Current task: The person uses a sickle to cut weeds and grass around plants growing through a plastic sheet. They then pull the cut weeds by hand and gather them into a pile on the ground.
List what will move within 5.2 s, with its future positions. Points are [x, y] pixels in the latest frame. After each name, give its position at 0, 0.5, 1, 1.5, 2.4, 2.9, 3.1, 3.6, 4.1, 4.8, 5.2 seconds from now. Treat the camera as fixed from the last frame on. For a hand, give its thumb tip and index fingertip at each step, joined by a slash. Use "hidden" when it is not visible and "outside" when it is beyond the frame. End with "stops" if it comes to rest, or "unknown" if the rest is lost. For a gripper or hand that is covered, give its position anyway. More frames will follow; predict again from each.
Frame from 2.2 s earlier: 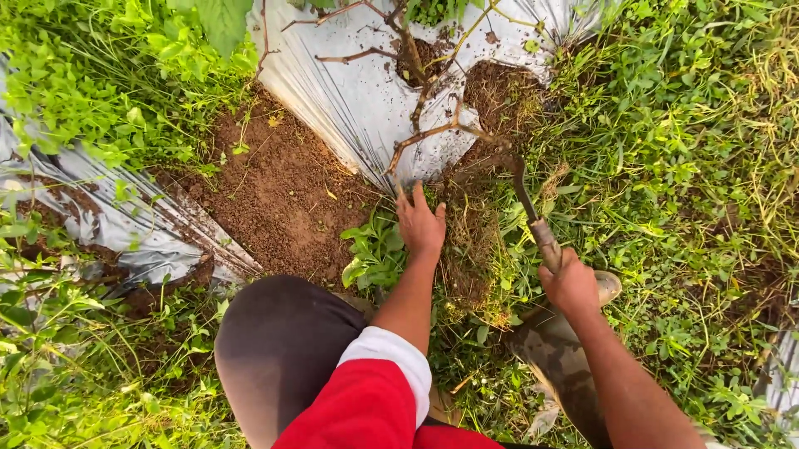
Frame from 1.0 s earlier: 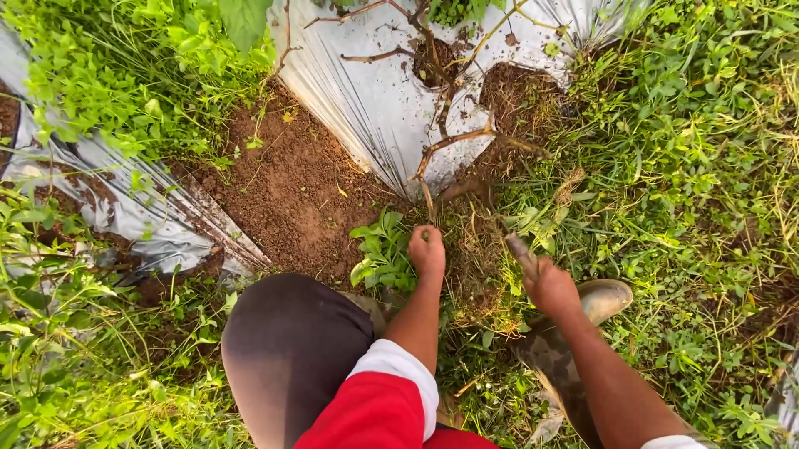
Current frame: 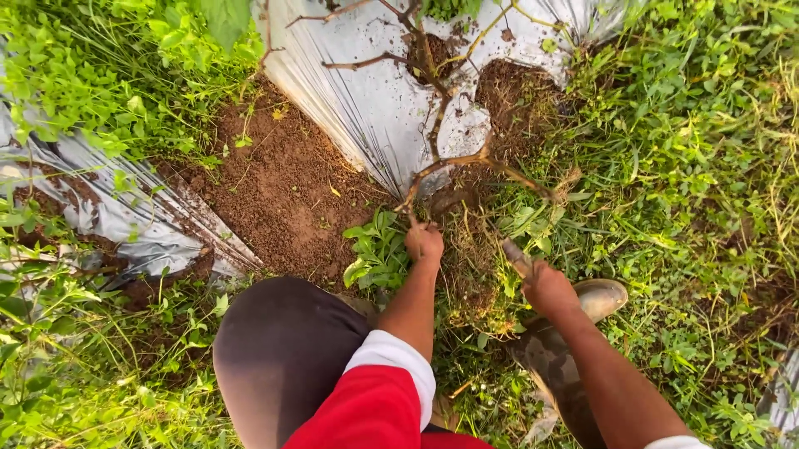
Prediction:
sickle with wooden handle: [499, 234] [513, 211] [488, 222] [492, 219] [482, 226] [506, 211] [496, 236] [501, 222] [485, 219] [491, 235] [562, 216]
left hand: [432, 223]/[435, 226] [434, 225]/[425, 231] [423, 213]/[419, 221] [427, 206]/[411, 208] [422, 219]/[422, 222] [425, 227]/[424, 229] [428, 235]/[429, 236] [426, 232]/[422, 236] [416, 216]/[415, 216] [424, 236]/[427, 242] [456, 239]/[446, 239]
right hand: [527, 283]/[536, 267] [526, 275]/[543, 267] [508, 276]/[519, 271] [504, 275]/[515, 273] [516, 273]/[522, 263] [523, 269]/[531, 263] [536, 290]/[542, 277] [529, 276]/[539, 266] [510, 270]/[516, 266] [526, 289]/[535, 273] [571, 282]/[585, 274]

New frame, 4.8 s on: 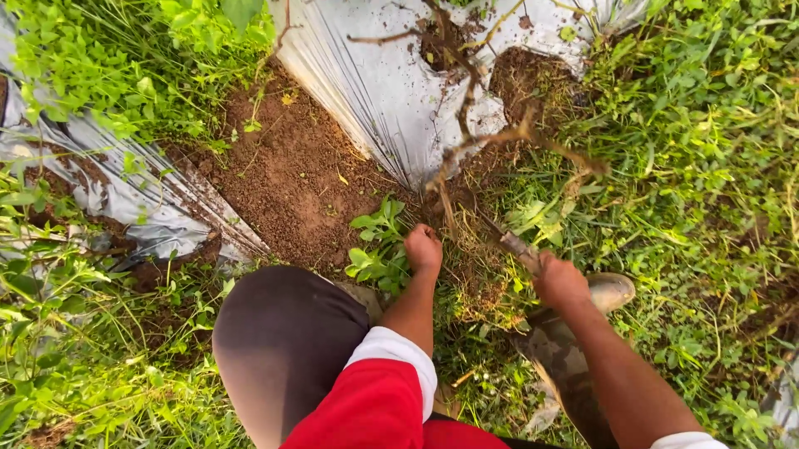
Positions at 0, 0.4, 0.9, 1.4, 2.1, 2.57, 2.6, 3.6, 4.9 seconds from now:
sickle with wooden handle: [498, 231] [570, 213] [570, 209] [594, 202] [590, 193] [590, 187] [589, 186] [554, 180] [535, 184]
left hand: [430, 232]/[432, 237] [463, 234]/[453, 235] [467, 193]/[463, 191] [511, 218]/[510, 218] [526, 131]/[528, 113] [551, 94]/[559, 82] [548, 96]/[553, 87] [512, 96]/[528, 75] [520, 113]/[526, 96]
right hand: [532, 286]/[542, 269] [579, 279]/[593, 272] [570, 274]/[582, 268] [577, 264]/[587, 262] [552, 233]/[549, 237] [548, 227]/[543, 231] [548, 226]/[543, 230] [511, 205]/[506, 209] [515, 232]/[533, 198]

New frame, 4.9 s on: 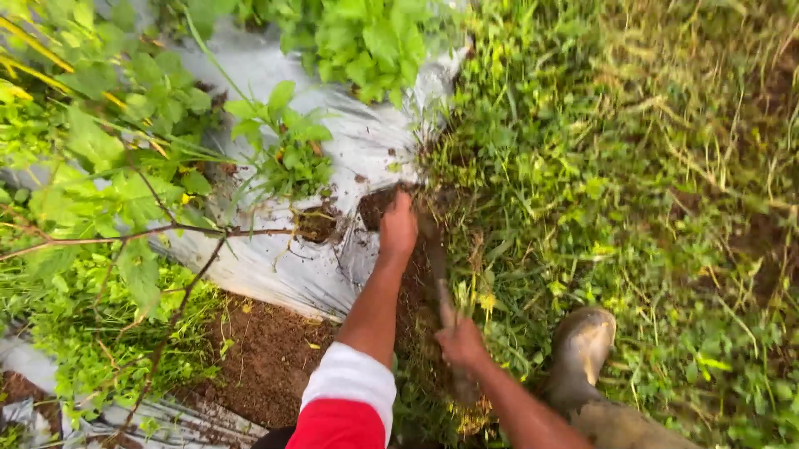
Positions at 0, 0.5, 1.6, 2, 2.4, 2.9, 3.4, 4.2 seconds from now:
sickle with wooden handle: [439, 274] [471, 253] [457, 246] [464, 243] [463, 242] [451, 239] [444, 242] [507, 249]
left hand: [414, 216]/[410, 203] [400, 205]/[400, 181] [375, 228]/[377, 226] [392, 216]/[388, 190] [390, 202]/[392, 191] [388, 195]/[381, 192] [389, 209]/[382, 204] [446, 288]/[446, 285]
right hand: [442, 325]/[448, 285] [454, 307]/[457, 301] [449, 303]/[454, 294] [456, 300]/[461, 294] [452, 300]/[456, 294] [445, 295]/[453, 291] [452, 302]/[456, 294] [494, 310]/[501, 304]

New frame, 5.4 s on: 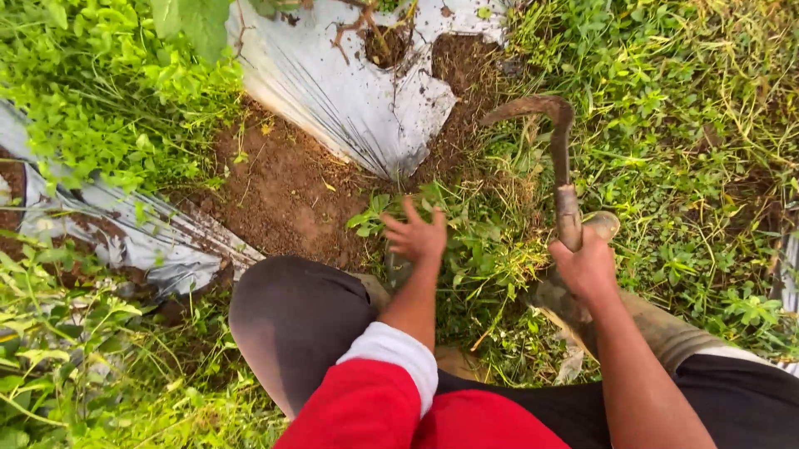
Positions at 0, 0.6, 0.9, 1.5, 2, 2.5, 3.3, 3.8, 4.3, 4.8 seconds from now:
sickle with wooden handle: [563, 183] [560, 187] [564, 189] [567, 155] [543, 185] [328, 180] outside outside outside outside
small broad-leaved weed: [397, 215] [506, 179] [493, 209] [493, 209] [493, 209] hidden hidden hidden hidden hidden
left hand: [438, 209]/[407, 199] [551, 239]/[522, 189] [497, 267]/[507, 238] [492, 247]/[498, 226] [426, 266]/[454, 247] [398, 247]/[399, 228] [356, 72]/[363, 71] [386, 34]/[398, 22] outside outside
right hand: [545, 249]/[561, 246] [539, 252]/[554, 249] [543, 250]/[562, 251] [598, 240]/[639, 233] [668, 243]/[700, 243] [395, 274]/[420, 249] [554, 91]/[564, 109] [508, 26]/[518, 37] [508, 10]/[523, 22] [506, 12]/[525, 21]

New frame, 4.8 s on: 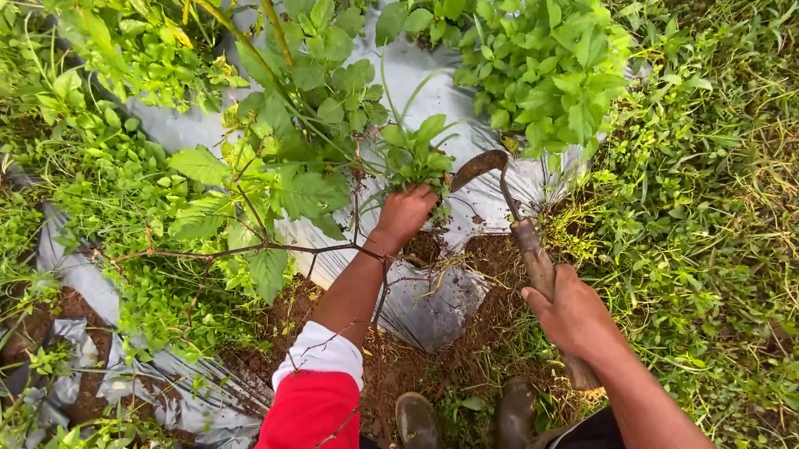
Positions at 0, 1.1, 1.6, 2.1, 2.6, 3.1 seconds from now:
sickle with wooden handle: [518, 221] [492, 222] [484, 228] [491, 219] [497, 209] [482, 217]
leafy weed clump with long grass blades: [416, 158] [398, 175] [395, 176] [394, 172] [416, 168] [375, 192]
left hand: [428, 202]/[431, 206] [420, 207]/[424, 207] [423, 209]/[422, 207] [423, 209]/[422, 210] [406, 203]/[416, 199] [407, 212]/[408, 203]
right hand: [529, 300]/[549, 294] [507, 305]/[528, 291] [505, 305]/[522, 291] [509, 299]/[523, 285] [504, 296]/[527, 285] [500, 298]/[518, 284]

